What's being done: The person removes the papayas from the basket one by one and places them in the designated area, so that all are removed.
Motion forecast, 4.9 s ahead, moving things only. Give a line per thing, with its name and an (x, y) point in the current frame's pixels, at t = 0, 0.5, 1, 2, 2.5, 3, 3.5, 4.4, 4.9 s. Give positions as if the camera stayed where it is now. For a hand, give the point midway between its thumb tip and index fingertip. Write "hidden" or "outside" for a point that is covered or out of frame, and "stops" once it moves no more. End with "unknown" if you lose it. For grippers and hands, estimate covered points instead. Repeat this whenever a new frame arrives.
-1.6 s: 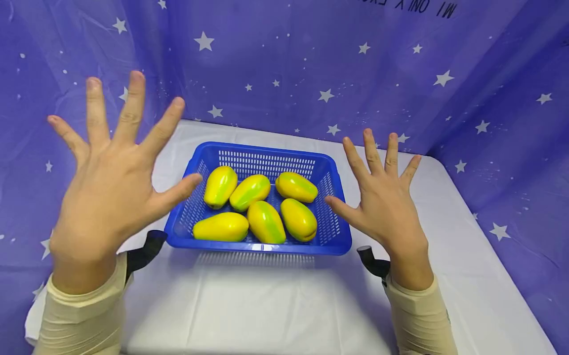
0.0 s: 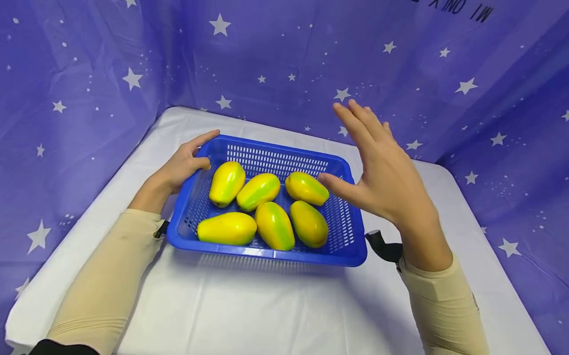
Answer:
yellow papaya: (227, 183) (227, 183) (227, 183) (224, 185) (223, 186) (222, 190) (224, 189) (230, 183) (248, 171)
right hand: (326, 145) (236, 150) (215, 169) (212, 182) (206, 184) (205, 185) (208, 186) (214, 184) (236, 169)

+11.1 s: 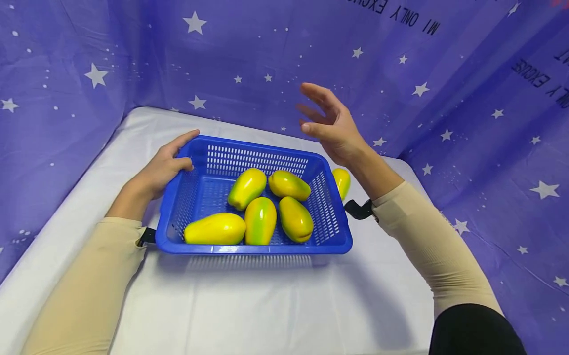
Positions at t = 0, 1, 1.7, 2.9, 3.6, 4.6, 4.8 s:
yellow papaya with green stripe: (247, 188) (247, 188) (226, 195) (236, 179) (273, 151) (344, 151) (355, 156)
right hand: (301, 105) (246, 162) (212, 194) (227, 176) (270, 148) (349, 149) (361, 156)

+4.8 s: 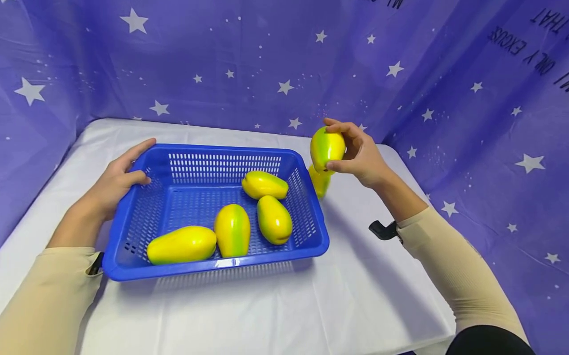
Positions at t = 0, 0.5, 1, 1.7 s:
yellow papaya with green stripe: (327, 149) (352, 169) (353, 184) (348, 189)
right hand: (327, 148) (351, 167) (349, 183) (343, 188)

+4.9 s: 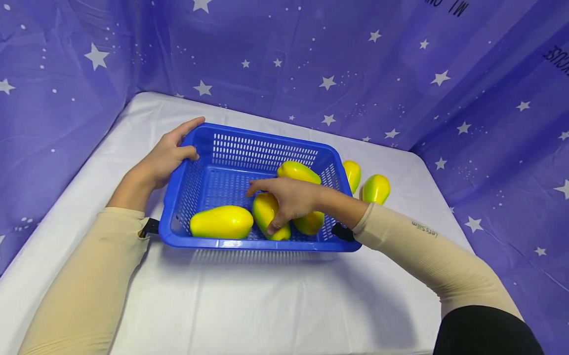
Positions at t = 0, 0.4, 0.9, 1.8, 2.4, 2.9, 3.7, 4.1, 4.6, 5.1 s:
yellow papaya with green stripe: (270, 217) (269, 217) (271, 206) (345, 168) (402, 172) (416, 186) (411, 205) stops
right hand: (254, 214) (255, 215) (259, 199) (341, 154) (402, 159) (415, 176) (408, 195) (406, 194) (417, 180) (394, 152)

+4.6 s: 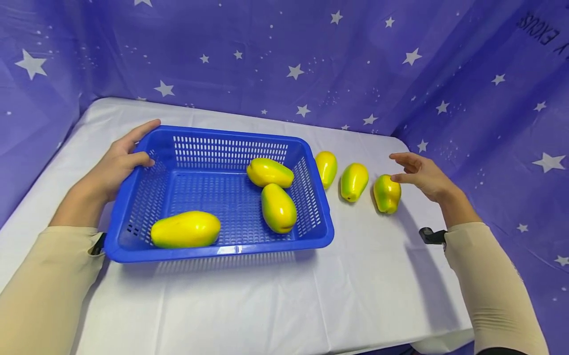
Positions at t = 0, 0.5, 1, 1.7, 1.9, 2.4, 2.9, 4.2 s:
long yellow papaya: (186, 230) (186, 230) (186, 230) (186, 230) (186, 230) (188, 231) (186, 234) (209, 177)
right hand: (391, 168) (359, 141) (274, 138) (170, 199) (170, 219) (173, 225) (177, 231) (205, 171)

